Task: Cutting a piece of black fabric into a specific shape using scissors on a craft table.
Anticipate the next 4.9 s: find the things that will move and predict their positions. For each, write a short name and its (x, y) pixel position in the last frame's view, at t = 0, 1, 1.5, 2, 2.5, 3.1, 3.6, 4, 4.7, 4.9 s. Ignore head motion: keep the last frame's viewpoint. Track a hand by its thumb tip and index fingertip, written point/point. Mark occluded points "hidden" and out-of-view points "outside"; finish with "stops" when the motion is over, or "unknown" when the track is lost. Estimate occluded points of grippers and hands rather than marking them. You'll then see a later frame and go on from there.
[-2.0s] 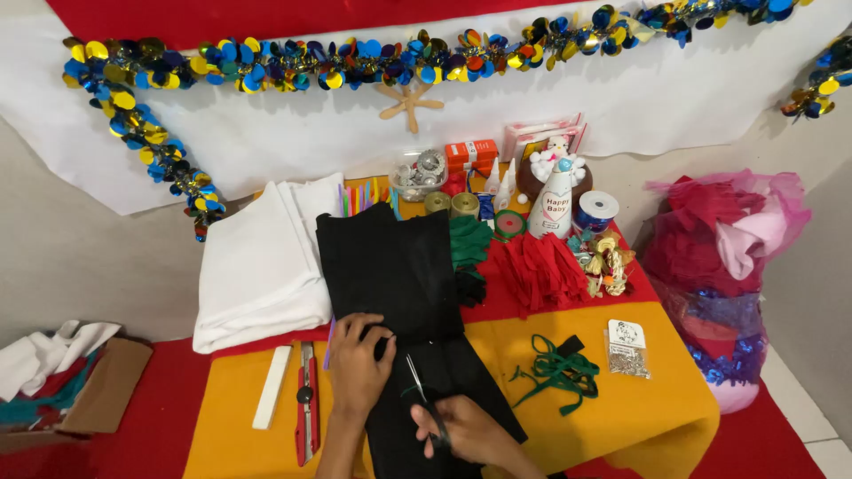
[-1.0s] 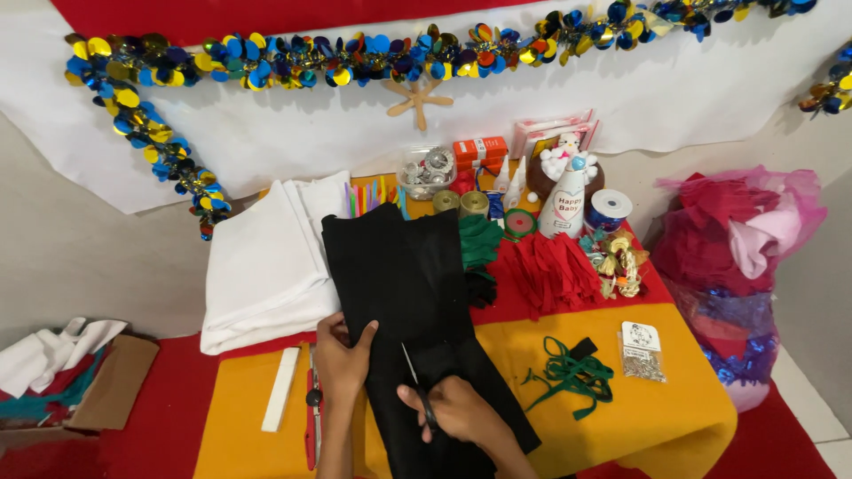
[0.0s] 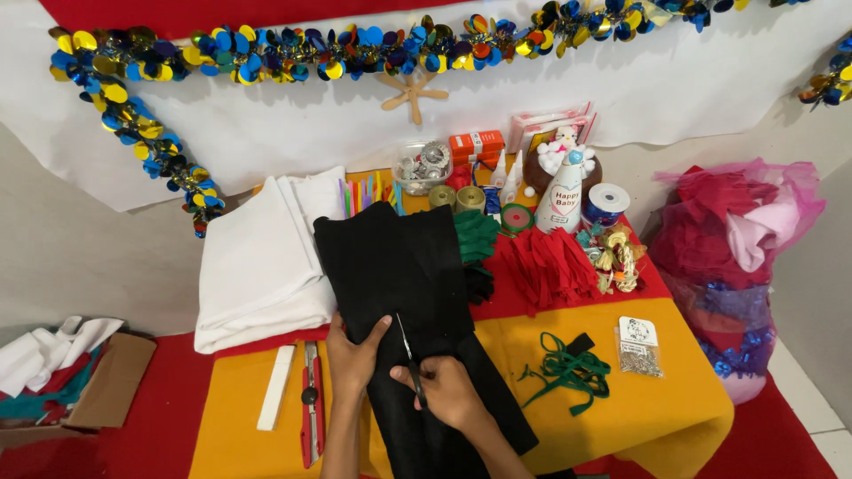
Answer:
black-handled scissors: (411, 361) (407, 339) (402, 334) (404, 331) (402, 332) (399, 335) (403, 338) (403, 336) (405, 335) (410, 329)
left hand: (386, 316)/(363, 302) (390, 324)/(382, 316) (388, 327)/(377, 310) (384, 307)/(370, 293) (386, 314)/(369, 293) (385, 318)/(370, 298) (384, 313)/(370, 299) (382, 316)/(371, 303) (362, 308)/(367, 305) (359, 307)/(368, 304)
right hand: (391, 370)/(421, 394) (387, 343)/(418, 370) (379, 337)/(412, 367) (384, 335)/(415, 366) (380, 335)/(413, 366) (377, 338)/(413, 367) (379, 346)/(413, 372) (385, 340)/(406, 366) (389, 332)/(412, 371) (400, 325)/(412, 362)

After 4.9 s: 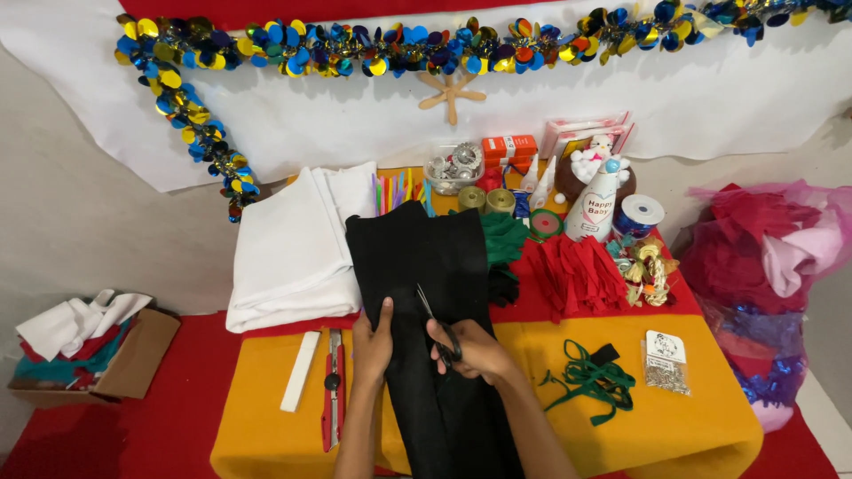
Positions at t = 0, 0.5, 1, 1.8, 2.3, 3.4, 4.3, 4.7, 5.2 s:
black-handled scissors: (435, 325) (424, 315) (419, 309) (415, 291) (410, 276) (404, 259) (404, 252) (407, 254) (411, 242)
left hand: (387, 298)/(395, 297) (392, 303)/(399, 300) (395, 308)/(402, 308) (400, 314)/(403, 301) (401, 318)/(406, 322) (401, 320)/(404, 318) stops
right hand: (426, 319)/(435, 357) (407, 318)/(430, 354) (400, 308)/(428, 347) (396, 293)/(421, 320) (391, 281)/(420, 307) (383, 261)/(410, 288) (384, 248)/(409, 277) (386, 239)/(408, 280) (395, 236)/(413, 269)

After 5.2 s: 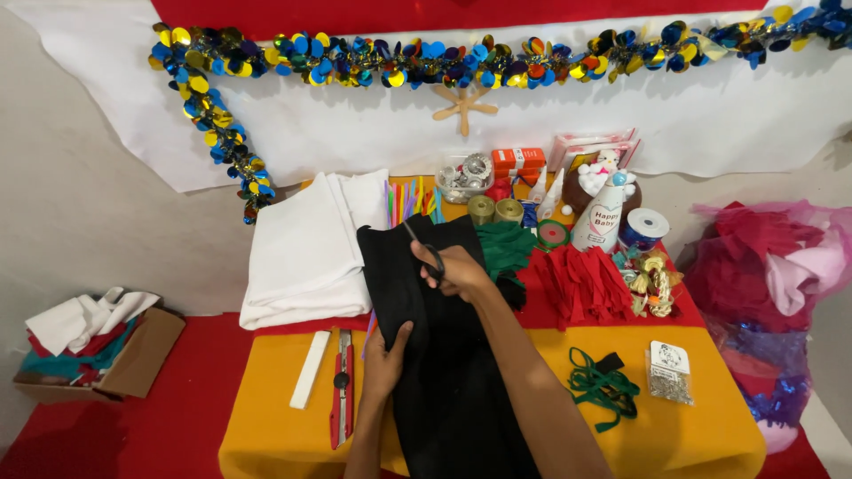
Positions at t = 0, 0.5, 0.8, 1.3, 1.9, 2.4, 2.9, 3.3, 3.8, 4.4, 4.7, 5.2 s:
black-handled scissors: (425, 249) (450, 313) (608, 270) (678, 356) (648, 374) (703, 403) (721, 420) (735, 433) (763, 413) (528, 448) (662, 379) (625, 397)
large black fabric sheet: (439, 346) (440, 345) (442, 350) (450, 302) (275, 203) (345, 238) (348, 239) (328, 202) (292, 244) (299, 250) stops
small black fabric piece: hidden (469, 260) (535, 242) (592, 311) (571, 328) (615, 362) (632, 384) (635, 392) (674, 373) (538, 376) (525, 373) (534, 377)
left hand: (409, 323)/(409, 320) (400, 309)/(396, 297) (400, 304)/(401, 295) (417, 290)/(401, 264) (245, 209)/(183, 222) (354, 265)/(344, 232) (352, 275)/(331, 236) (294, 227)/(280, 209) (360, 255)/(310, 240) (521, 360)/(516, 337) (505, 355)/(501, 334) (509, 352)/(505, 336)
right hand: (410, 242)/(425, 275) (471, 332)/(466, 305) (595, 253)/(625, 254) (655, 332)/(686, 347) (625, 357)/(650, 368) (661, 374)/(695, 384) (683, 387)/(717, 403) (695, 400)/(727, 419) (714, 376)/(749, 386) outside/(534, 455) (628, 378)/(632, 355) (590, 385)/(610, 372)

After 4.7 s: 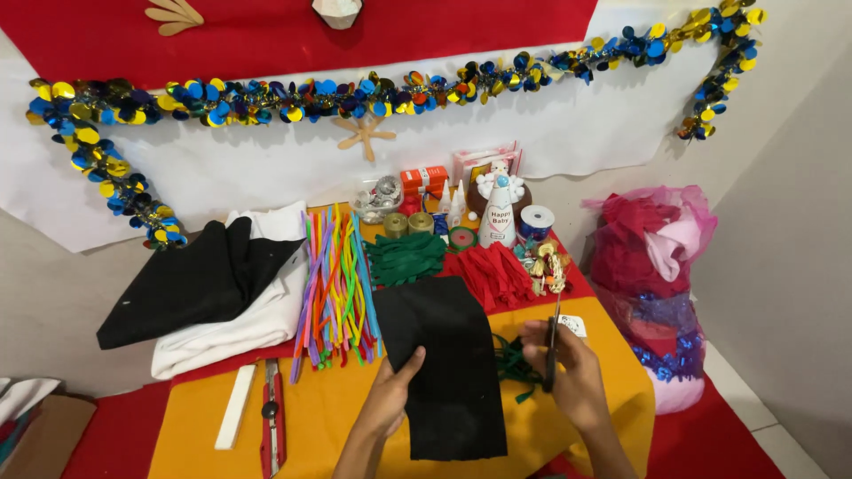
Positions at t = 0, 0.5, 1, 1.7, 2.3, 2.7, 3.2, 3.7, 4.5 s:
black-handled scissors: (552, 343) (516, 361) (553, 335) (539, 338) (556, 300) (513, 323) (536, 318) (516, 346) (519, 322)
small black fabric piece: (443, 366) (450, 367) (434, 372) (441, 337) (499, 330) (467, 346) (456, 352) (449, 350) (452, 363)
left hand: (421, 351)/(419, 336) (421, 346)/(422, 336) (410, 353)/(409, 336) (442, 353)/(460, 327) (442, 391)/(413, 326) (447, 358)/(439, 328) (444, 357)/(442, 341) (424, 344)/(435, 340) (426, 353)/(439, 337)
right hand: (526, 348)/(528, 328) (488, 357)/(500, 341) (527, 326)/(536, 326) (544, 325)/(506, 332) (514, 313)/(540, 317) (486, 329)/(503, 326) (499, 327)/(504, 307) (481, 354)/(490, 346) (483, 333)/(495, 329)

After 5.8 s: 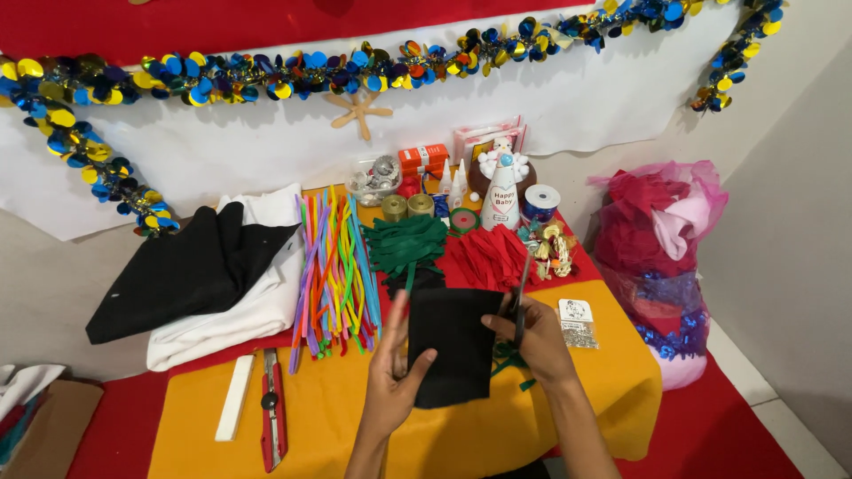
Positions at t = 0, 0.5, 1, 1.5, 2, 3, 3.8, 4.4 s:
black-handled scissors: (520, 303) (528, 331) (500, 334) (476, 373) (482, 370) (468, 394) (470, 388) (474, 384)
small black fabric piece: (453, 346) (453, 354) (410, 340) (398, 329) (385, 327) (397, 325) (407, 331) (413, 344)
left hand: (434, 349)/(401, 293) (384, 343)/(453, 336) (442, 374)/(413, 340) (443, 360)/(393, 325) (430, 349)/(381, 314) (447, 350)/(421, 325) (457, 366)/(437, 369) (461, 381)/(444, 377)
right hand: (483, 319)/(504, 322) (516, 354)/(492, 335) (499, 362)/(500, 336) (476, 390)/(496, 378) (475, 403)/(499, 389) (464, 427)/(463, 424) (459, 411)/(477, 422) (465, 406)/(472, 414)

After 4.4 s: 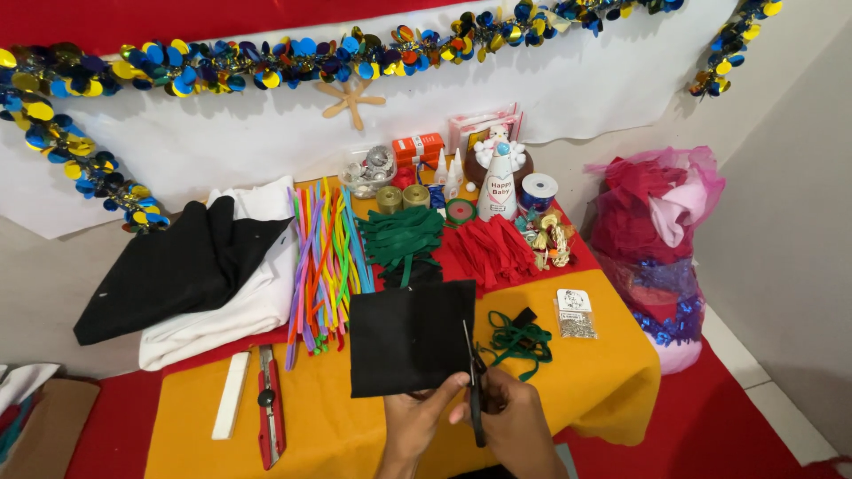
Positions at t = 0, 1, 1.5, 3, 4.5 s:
black-handled scissors: (474, 377) (483, 366) (486, 355) (502, 355) (495, 338)
small black fabric piece: (411, 338) (419, 349) (421, 353) (418, 360) (431, 373)
left hand: (461, 374)/(443, 370) (465, 389)/(451, 386) (468, 396)/(451, 364) (434, 378)/(415, 332) (392, 351)/(407, 365)
right hand: (465, 399)/(472, 407) (459, 393)/(487, 393) (465, 379)/(478, 382) (469, 361)/(478, 352) (464, 353)/(477, 343)

